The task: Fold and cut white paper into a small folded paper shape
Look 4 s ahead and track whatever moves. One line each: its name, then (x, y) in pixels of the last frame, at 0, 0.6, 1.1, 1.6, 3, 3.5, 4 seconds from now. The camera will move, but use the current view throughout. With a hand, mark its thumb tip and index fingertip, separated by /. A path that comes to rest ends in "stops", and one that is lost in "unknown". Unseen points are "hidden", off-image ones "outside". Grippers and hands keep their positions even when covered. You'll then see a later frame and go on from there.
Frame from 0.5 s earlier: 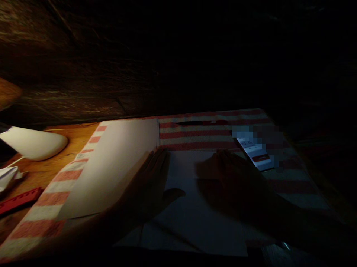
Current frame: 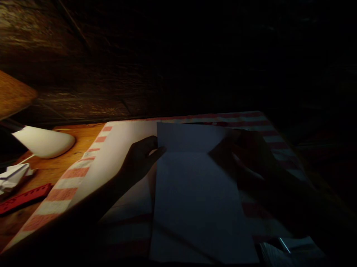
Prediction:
white paper sheet: (200, 194) (203, 191) (201, 191) (202, 194) (201, 209) (202, 214) (198, 218)
left hand: (166, 148)/(166, 150) (171, 150)/(169, 146) (175, 152)/(175, 150) (173, 154)/(172, 150) (163, 175)/(185, 168) (171, 170)/(186, 167) (163, 173)/(177, 175)
right hand: (225, 141)/(225, 146) (212, 146)/(231, 156) (213, 145)/(231, 158) (214, 145)/(218, 151) (218, 170)/(206, 165) (194, 199)/(186, 168) (190, 211)/(186, 177)

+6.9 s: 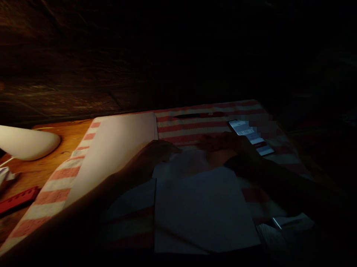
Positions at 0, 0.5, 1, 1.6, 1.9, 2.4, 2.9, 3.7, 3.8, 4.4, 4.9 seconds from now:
white paper sheet: (200, 199) (203, 202) (204, 207) (202, 209) (202, 209) (201, 208) (198, 200) (199, 202) (200, 202) (198, 191) (192, 182)
left hand: (169, 161)/(181, 154) (186, 184)/(199, 152) (202, 187)/(204, 155) (204, 189)/(203, 156) (197, 191)/(200, 157) (197, 195)/(198, 157) (179, 196)/(176, 158) (170, 154)/(168, 154) (172, 151)/(169, 153) (178, 144)/(171, 147) (169, 140)/(159, 143)
right hand: (213, 158)/(207, 153) (216, 159)/(204, 155) (199, 196)/(196, 157) (194, 199)/(194, 159) (195, 203)/(196, 158) (197, 212)/(197, 157) (204, 198)/(211, 159) (217, 157)/(210, 150) (212, 151)/(204, 144) (196, 142)/(194, 145) (203, 143)/(216, 143)

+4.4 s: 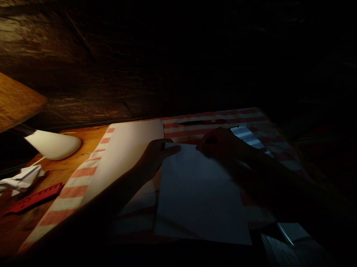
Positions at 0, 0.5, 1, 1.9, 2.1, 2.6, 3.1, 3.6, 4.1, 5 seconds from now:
white paper sheet: (200, 193) (193, 184) (189, 174) (192, 172) (192, 172) (194, 172) (194, 179) (193, 174) (188, 170) (183, 175)
left hand: (182, 148)/(176, 151) (173, 144)/(165, 147) (167, 138)/(162, 141) (172, 144)/(168, 141) (172, 143)/(169, 140) (176, 147)/(171, 144) (184, 149)/(179, 145) (173, 130)/(171, 137) (164, 127)/(162, 134) (186, 167)/(189, 142)
right hand: (198, 147)/(197, 150) (204, 147)/(217, 148) (210, 147)/(217, 145) (212, 143)/(221, 144) (212, 142)/(222, 144) (212, 140)/(223, 144) (197, 137)/(199, 139) (196, 133)/(198, 134) (206, 124)/(215, 135) (214, 123)/(212, 123)

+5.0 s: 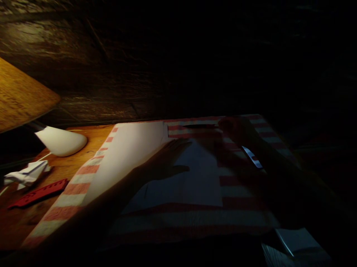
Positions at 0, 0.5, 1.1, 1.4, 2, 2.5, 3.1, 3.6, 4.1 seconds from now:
white paper sheet: (187, 177) (183, 172) (175, 174) (178, 174) stops
dark knife: (210, 126) (209, 120) (228, 140) (216, 137) (210, 140) stops
left hand: (190, 169)/(194, 144) (183, 150)/(187, 150) (174, 140)/(179, 137) (189, 168)/(195, 146) (195, 177)/(202, 155) stops
right hand: (219, 127)/(217, 127) (206, 125)/(210, 121) (232, 147)/(232, 147) (222, 145)/(221, 144) (213, 146)/(213, 144) stops

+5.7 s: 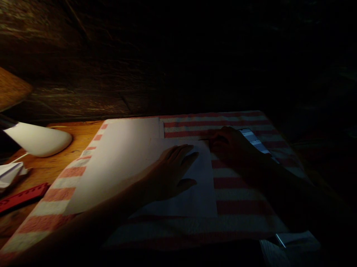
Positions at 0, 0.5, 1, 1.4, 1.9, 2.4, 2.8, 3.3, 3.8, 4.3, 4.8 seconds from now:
white paper sheet: (177, 178) (177, 178) (178, 179) (178, 179) (178, 179) (176, 180) (175, 186) (176, 189) (176, 193) (179, 193) (180, 194)
dark knife: (211, 139) (207, 136) (207, 137) (207, 138) (200, 136) (225, 121) (237, 121) (207, 145) (191, 140) (191, 141) (188, 142)
left hand: (195, 181)/(200, 156) (196, 182)/(200, 157) (196, 184)/(199, 157) (196, 182)/(199, 157) (193, 178)/(195, 151) (167, 153)/(176, 152) (167, 144)/(174, 140) (169, 143)/(179, 139) (176, 174)/(186, 161) (178, 194)/(190, 169) (178, 195)/(190, 169)
right hand: (214, 142)/(212, 143) (207, 142)/(200, 140) (210, 139)/(206, 139) (206, 138)/(199, 138) (209, 136)/(204, 136) (232, 124)/(228, 124) (242, 124)/(238, 124) (218, 151)/(210, 151) (193, 147)/(188, 147) (194, 150)/(189, 149) (194, 146)/(190, 149)

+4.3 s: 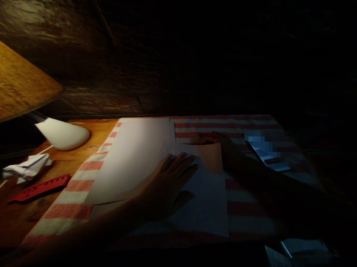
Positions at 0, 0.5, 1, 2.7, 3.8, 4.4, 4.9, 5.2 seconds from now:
dark knife: (201, 142) (199, 143) (196, 142) (204, 135) (226, 126) (235, 113) (232, 120) (235, 116)
white paper strip: hidden hidden hidden (191, 157) hidden (197, 121) (198, 125) (207, 125)
left hand: (188, 192)/(200, 168) (187, 193)/(200, 168) (188, 194)/(200, 168) (187, 187)/(193, 181) unknown
right hand: (203, 150)/(199, 149) (204, 147)/(200, 149) (200, 149)/(197, 147) (206, 139)/(206, 141) (228, 127)/(226, 130) (239, 121)/(236, 118) (233, 122)/(229, 120) (239, 119)/(236, 118)

